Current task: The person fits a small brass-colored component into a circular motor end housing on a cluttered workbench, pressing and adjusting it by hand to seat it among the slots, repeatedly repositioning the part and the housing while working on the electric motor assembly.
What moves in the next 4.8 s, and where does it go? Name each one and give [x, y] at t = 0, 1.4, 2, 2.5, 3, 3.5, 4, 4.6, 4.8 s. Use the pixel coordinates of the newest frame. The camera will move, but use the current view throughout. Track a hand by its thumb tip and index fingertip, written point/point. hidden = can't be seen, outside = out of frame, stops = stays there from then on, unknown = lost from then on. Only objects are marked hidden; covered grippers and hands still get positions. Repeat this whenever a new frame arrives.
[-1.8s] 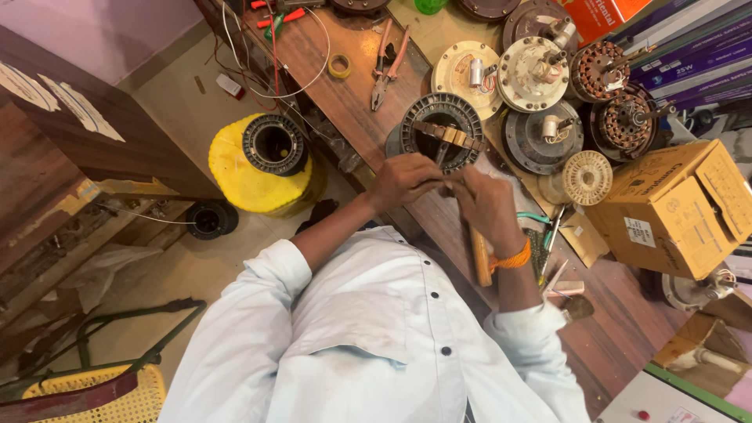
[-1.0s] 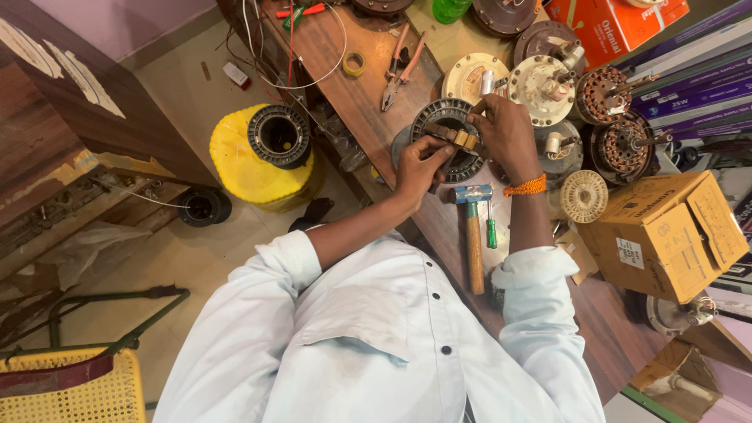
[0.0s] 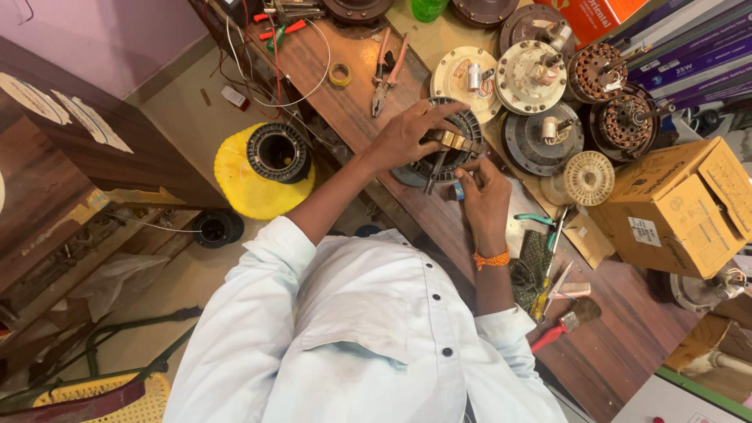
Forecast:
left hand: [436, 149]/[462, 101] [446, 174]/[440, 165] [444, 153]/[435, 139] [444, 156]/[457, 98] [443, 187]/[448, 175] [445, 151]/[443, 152] [441, 154]/[429, 129] [445, 157]/[462, 127] [436, 163]/[445, 146]
right hand: [458, 172]/[462, 175] [454, 172]/[462, 170] [471, 115]/[478, 110] [479, 162]/[479, 157] [450, 188]/[451, 185] [462, 118]/[466, 113] [488, 115]/[494, 112] [456, 180]/[456, 177] [440, 194]/[439, 189]

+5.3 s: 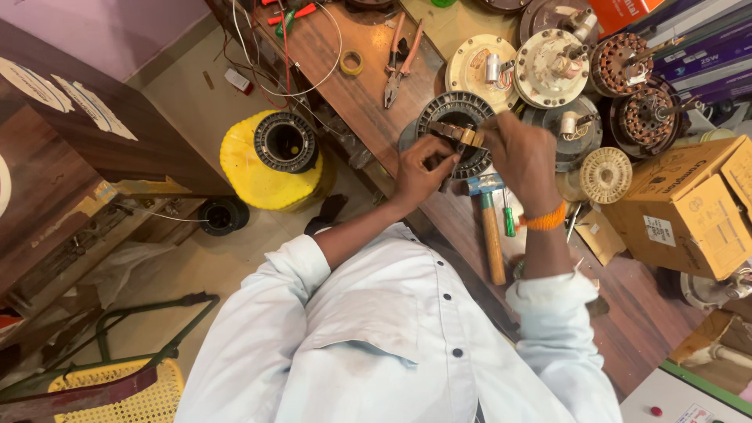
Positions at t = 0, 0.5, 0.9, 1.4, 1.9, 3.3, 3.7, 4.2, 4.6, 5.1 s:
left hand: [456, 159]/[448, 157] [456, 152]/[445, 136] [458, 150]/[474, 92] [461, 149]/[482, 102] [462, 163]/[455, 159] [453, 149]/[471, 126] [455, 160]/[451, 155] [454, 142]/[440, 131] [451, 148]/[475, 101] [449, 148]/[475, 125]
right hand: [481, 129]/[490, 132] [492, 115]/[499, 112] [511, 148]/[512, 142] [464, 172]/[465, 170] [473, 159]/[477, 162] [460, 177]/[459, 175] [482, 153]/[479, 155] [493, 102]/[497, 98] [510, 150]/[510, 142] [501, 133]/[500, 137]

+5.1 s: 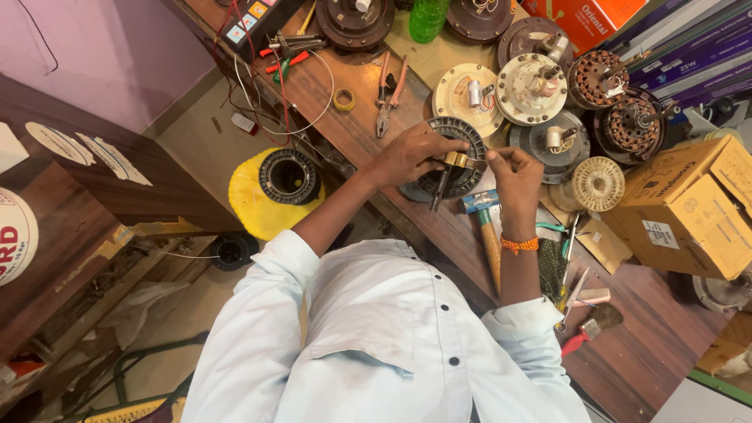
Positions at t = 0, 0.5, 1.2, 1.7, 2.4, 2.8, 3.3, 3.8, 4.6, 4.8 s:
left hand: [441, 169]/[463, 146] [442, 176]/[456, 147] [444, 171]/[436, 169] [450, 171]/[453, 132] [450, 176]/[462, 152] [445, 201]/[450, 193] [446, 167]/[434, 168] [444, 171]/[461, 130] [446, 155]/[465, 137] [459, 136]/[467, 141]
right hand: [489, 152]/[488, 155] [458, 193]/[452, 188] [465, 141]/[464, 140] [491, 136]/[493, 133] [458, 192]/[456, 189] [453, 211]/[449, 208] [467, 140]/[467, 134] [488, 172]/[489, 166] [467, 177]/[469, 175] [466, 185]/[468, 182]

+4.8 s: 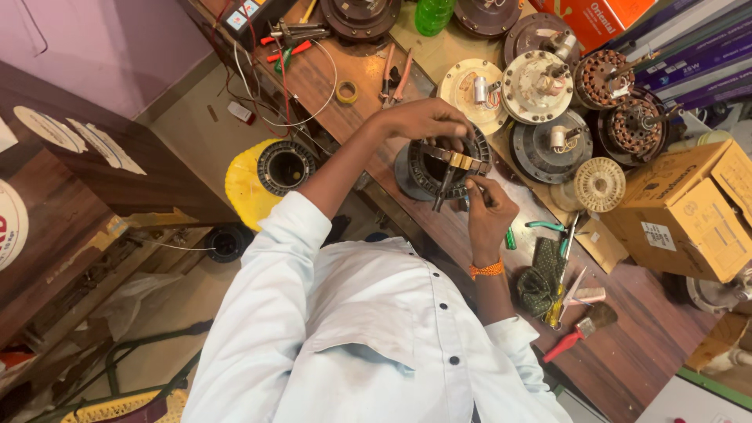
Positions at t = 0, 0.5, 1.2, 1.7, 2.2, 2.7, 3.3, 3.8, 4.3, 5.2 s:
brass-colored slotted stator with shaft: [458, 161] [459, 175] [463, 191] [463, 190] [463, 188] [461, 161] [461, 161] [456, 156] [458, 159] [461, 160]
left hand: [463, 132]/[471, 137] [469, 154]/[476, 161] [474, 185]/[487, 188] [484, 204]/[489, 200] [463, 191]/[464, 185] [441, 213]/[459, 208] [461, 200]/[455, 190] [455, 172]/[445, 167] [452, 168]/[463, 118] [455, 193]/[454, 184]
right hand: [469, 182]/[471, 179] [482, 204]/[472, 206] [501, 231]/[488, 227] [508, 215]/[492, 213] [473, 233]/[466, 236] [447, 244]/[448, 239] [478, 182]/[478, 177] [477, 128]/[478, 124] [501, 125]/[505, 123] [467, 192]/[459, 192]

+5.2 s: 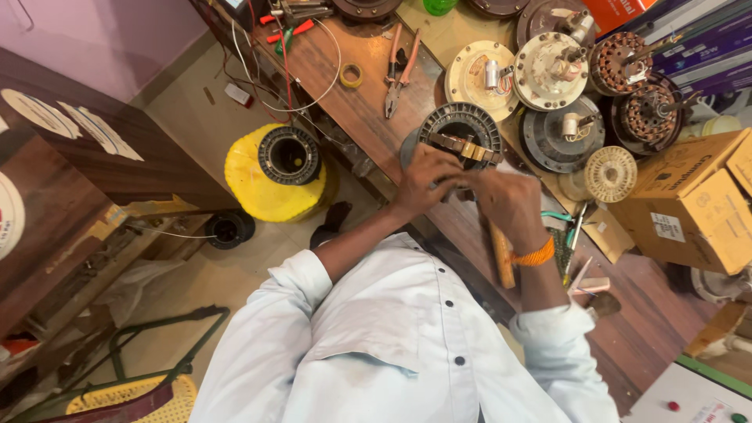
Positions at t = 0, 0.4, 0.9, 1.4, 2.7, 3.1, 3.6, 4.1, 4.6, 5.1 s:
left hand: [461, 182]/[461, 172] [464, 154]/[457, 155] [463, 160]/[482, 115] [452, 178]/[470, 173] [465, 167]/[480, 131] [461, 164]/[472, 134] [461, 170]/[452, 167] [456, 162]/[458, 140] [456, 162]/[469, 137] [458, 193]/[464, 183]
right hand: [474, 181]/[466, 181] [486, 116]/[492, 110] [509, 158]/[509, 153] [461, 190]/[462, 185] [488, 166]/[488, 163] [459, 188]/[459, 189] [478, 158]/[474, 160] [482, 124]/[485, 118] [488, 161]/[489, 161] [467, 199]/[466, 193]

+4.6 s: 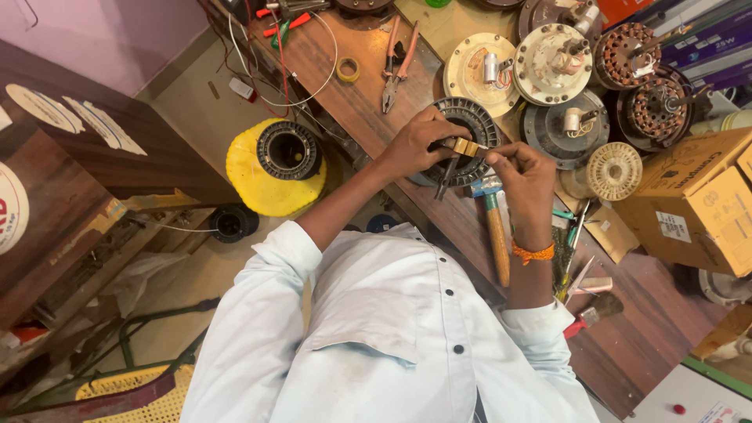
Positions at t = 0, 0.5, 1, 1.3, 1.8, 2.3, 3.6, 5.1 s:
left hand: [455, 157]/[469, 131] [457, 189]/[463, 179] [455, 150]/[446, 152] [458, 154]/[460, 125] [457, 154]/[468, 113] [453, 172]/[454, 164] [454, 156]/[467, 132] [454, 160]/[447, 155]
right hand: [487, 156]/[489, 156] [465, 195]/[465, 189] [478, 113]/[481, 107] [495, 119]/[498, 117] [481, 166]/[482, 165] [466, 176]/[472, 175] [459, 183]/[458, 178] [473, 133]/[483, 131]

